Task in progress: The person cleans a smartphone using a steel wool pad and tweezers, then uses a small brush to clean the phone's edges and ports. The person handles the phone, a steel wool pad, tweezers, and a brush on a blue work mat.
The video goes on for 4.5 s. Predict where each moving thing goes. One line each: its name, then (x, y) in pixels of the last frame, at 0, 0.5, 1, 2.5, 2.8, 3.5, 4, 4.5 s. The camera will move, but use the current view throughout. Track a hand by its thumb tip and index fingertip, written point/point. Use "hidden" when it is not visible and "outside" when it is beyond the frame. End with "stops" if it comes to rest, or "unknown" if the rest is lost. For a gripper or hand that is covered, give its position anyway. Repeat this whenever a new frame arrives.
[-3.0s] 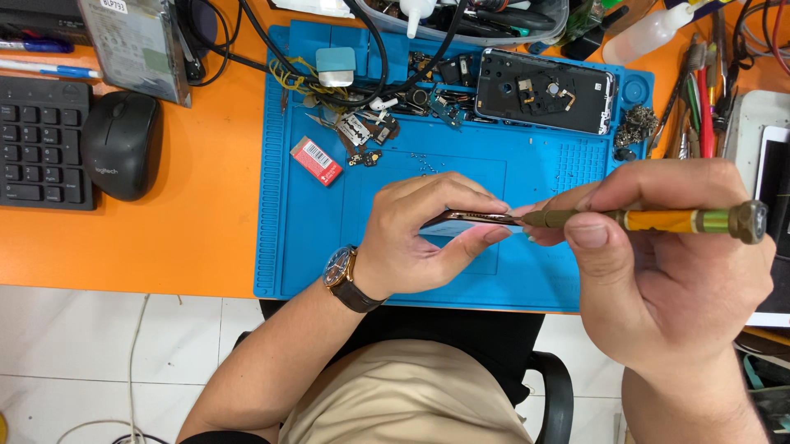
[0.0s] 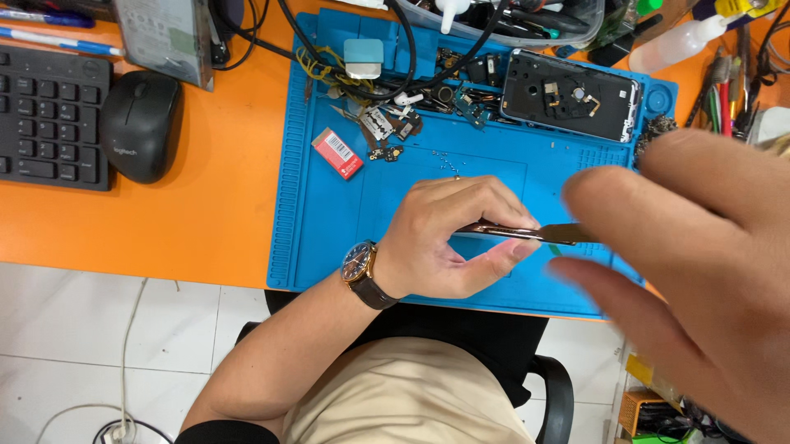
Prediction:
smartphone with gold frame: (500, 232) (502, 233) (534, 248) (466, 333) (448, 272) (513, 303) (518, 315) (521, 311)
left hand: (533, 249)/(527, 233) (533, 248)/(527, 232) (542, 259)/(547, 241) (444, 343)/(441, 328) (428, 287)/(410, 272) (518, 341)/(519, 325) (524, 364)/(527, 345) (533, 363)/(537, 348)

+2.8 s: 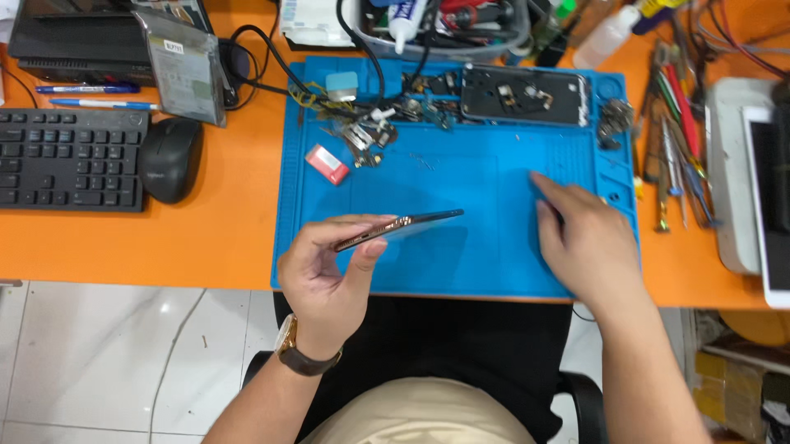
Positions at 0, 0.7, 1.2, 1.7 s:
smartphone with gold frame: (399, 228) (460, 250) (469, 263) (477, 265)
left hand: (382, 243)/(366, 232) (471, 286)/(465, 266) (479, 307)/(480, 289) (488, 306)/(490, 291)
right hand: (542, 207)/(534, 174) (546, 298)/(543, 269) (530, 313)/(524, 296) (500, 327)/(491, 313)

